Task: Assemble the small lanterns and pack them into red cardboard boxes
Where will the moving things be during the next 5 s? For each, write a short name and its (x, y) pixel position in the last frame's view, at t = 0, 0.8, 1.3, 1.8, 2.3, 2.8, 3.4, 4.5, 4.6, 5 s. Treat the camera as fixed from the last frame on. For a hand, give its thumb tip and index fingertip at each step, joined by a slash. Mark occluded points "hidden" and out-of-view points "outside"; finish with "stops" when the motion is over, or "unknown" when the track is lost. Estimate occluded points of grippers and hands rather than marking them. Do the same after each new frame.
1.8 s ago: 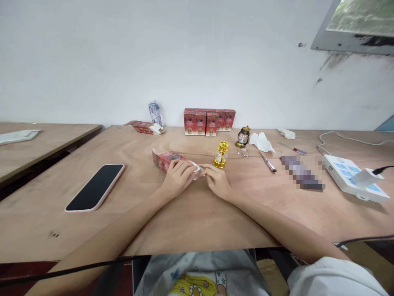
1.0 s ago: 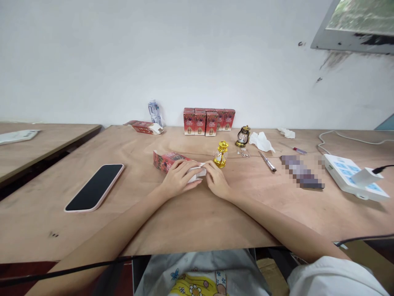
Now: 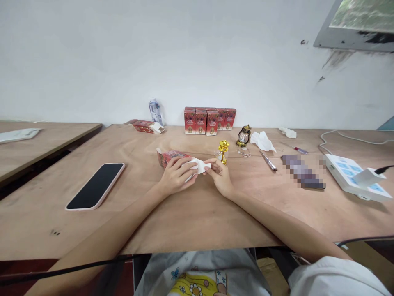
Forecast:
red cardboard box: (180, 161) (174, 166) (174, 166) (178, 164) (183, 165) (187, 160) (195, 164) stops
small gold lantern: (222, 153) (222, 153) (222, 153) (222, 153) (222, 153) (222, 153) (221, 154) (194, 141) (194, 141) (195, 148)
left hand: (195, 174)/(198, 172) (193, 176)/(192, 172) (195, 178)/(197, 172) (198, 177)/(204, 166) (200, 181)/(205, 174) (195, 168)/(174, 142) (198, 176)/(199, 152) (200, 174)/(186, 154) stops
right hand: (204, 167)/(205, 164) (202, 173)/(198, 165) (199, 177)/(200, 169) (200, 173)/(205, 168) (198, 180)/(203, 159) (192, 194)/(187, 184) (217, 154)/(221, 144) (193, 144)/(192, 125) (192, 143)/(190, 127) (199, 156)/(193, 141)

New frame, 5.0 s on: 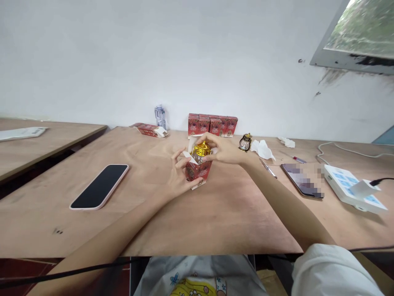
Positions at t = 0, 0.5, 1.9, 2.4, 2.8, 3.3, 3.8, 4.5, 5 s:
red cardboard box: (198, 169) (199, 169) (201, 176) (200, 177) (213, 160) (227, 133) stops
small gold lantern: (201, 153) (201, 162) (203, 167) hidden hidden hidden hidden hidden hidden
small black and bronze lantern: (246, 143) (246, 143) (246, 143) (246, 143) (246, 143) (246, 143) (246, 143) (227, 146) (197, 176)
left hand: (202, 179)/(191, 159) (201, 179)/(197, 155) (200, 185)/(191, 156) (200, 186)/(192, 156) (199, 181)/(198, 163) (198, 184)/(199, 172) (198, 183)/(199, 172) (199, 181)/(197, 157) (196, 179)/(201, 167)
right hand: (204, 160)/(199, 146) (209, 151)/(199, 150) (206, 155)/(198, 150) (206, 171)/(195, 161) (218, 156)/(216, 142) (227, 132)/(228, 123) unknown

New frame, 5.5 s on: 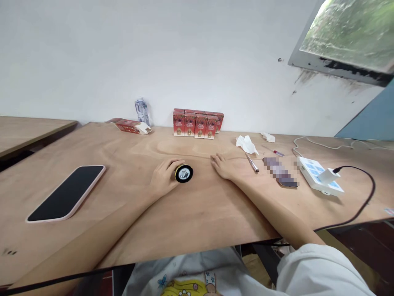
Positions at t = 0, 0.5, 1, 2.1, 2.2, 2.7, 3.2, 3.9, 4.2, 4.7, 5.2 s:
small black and bronze lantern: (183, 173) (174, 164) (175, 166) (180, 169) (179, 168) (184, 174) (184, 176) (186, 178) (186, 177) (186, 170) (179, 169)
thin wire lantern handle: hidden (194, 177) (193, 179) (195, 188) stops
left hand: (181, 175)/(185, 163) (173, 168)/(174, 156) (173, 169)/(176, 158) (179, 173)/(181, 158) (180, 173)/(179, 155) (183, 181)/(185, 167) (186, 179)/(182, 167) (188, 184)/(186, 171) (188, 183)/(185, 169) (184, 178)/(184, 165) (178, 176)/(182, 160)
right hand: (211, 164)/(212, 157) (192, 180)/(188, 168) (196, 177)/(192, 175) (191, 180)/(191, 180) (191, 182)/(191, 181) (193, 174)/(193, 175) (188, 178)/(190, 180) (188, 181)/(192, 183) (189, 178)/(192, 182) (199, 169)/(197, 168) (197, 176)/(194, 177)

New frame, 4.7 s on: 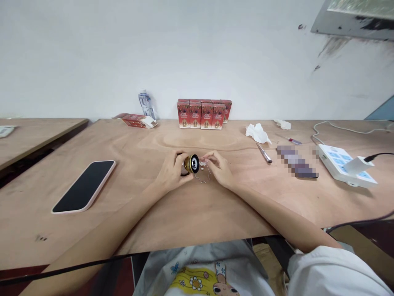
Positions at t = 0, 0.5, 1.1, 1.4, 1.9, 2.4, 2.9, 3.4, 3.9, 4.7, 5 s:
small black and bronze lantern: (190, 164) (184, 162) (187, 168) (188, 170) (191, 172) (191, 171) (191, 172) (192, 173) (192, 172) stops
left hand: (191, 171)/(190, 157) (184, 168)/(187, 152) (185, 173)/(194, 162) (187, 175)/(196, 163) (189, 178)/(199, 165) (189, 178)/(198, 164) (189, 178)/(199, 165) (188, 180)/(200, 166) (188, 179)/(199, 165) (188, 177)/(197, 162) (188, 176)/(197, 161)
right hand: (205, 162)/(203, 161) (204, 169)/(201, 169) (203, 164)/(204, 166) (199, 169)/(196, 170) (197, 172)/(195, 173) (203, 171)/(203, 177) (200, 172)/(196, 176) (198, 172)/(196, 174) (203, 166)/(199, 166) (212, 163)/(208, 162) (208, 166)/(206, 165)

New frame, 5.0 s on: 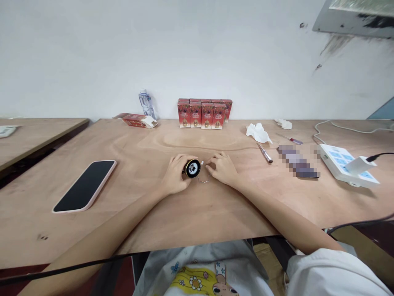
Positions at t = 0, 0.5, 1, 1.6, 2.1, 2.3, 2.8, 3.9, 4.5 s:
small white battery cover: (202, 163) (202, 163) (202, 163) hidden hidden hidden hidden (210, 156) (204, 160)
right hand: (208, 165)/(206, 165) (207, 167)/(205, 167) (206, 169)/(206, 169) (203, 166)/(201, 168) (200, 170)/(198, 171) (200, 169)/(198, 171) (198, 174)/(191, 166) (211, 159)/(209, 154) (206, 165)/(204, 164)

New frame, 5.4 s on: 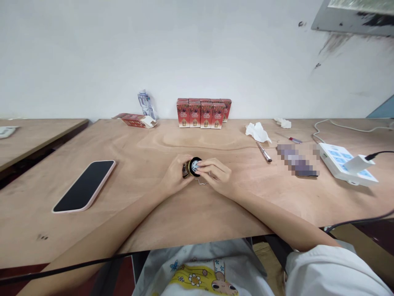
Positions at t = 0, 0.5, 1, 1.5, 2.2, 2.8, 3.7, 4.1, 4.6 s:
left hand: (196, 173)/(193, 160) (196, 173)/(194, 158) (196, 172)/(192, 159) (195, 172)/(193, 158) (196, 174)/(189, 158) (196, 173)/(189, 158) (195, 171)/(193, 160) (192, 170)/(192, 158) (186, 166)/(190, 156)
right hand: (199, 172)/(197, 173) (199, 172)/(197, 172) (199, 171)/(198, 172) (199, 170)/(198, 172) (197, 178)/(191, 172) (199, 174)/(194, 167) (198, 175)/(193, 170) (199, 172)/(197, 161) (202, 164)/(200, 163)

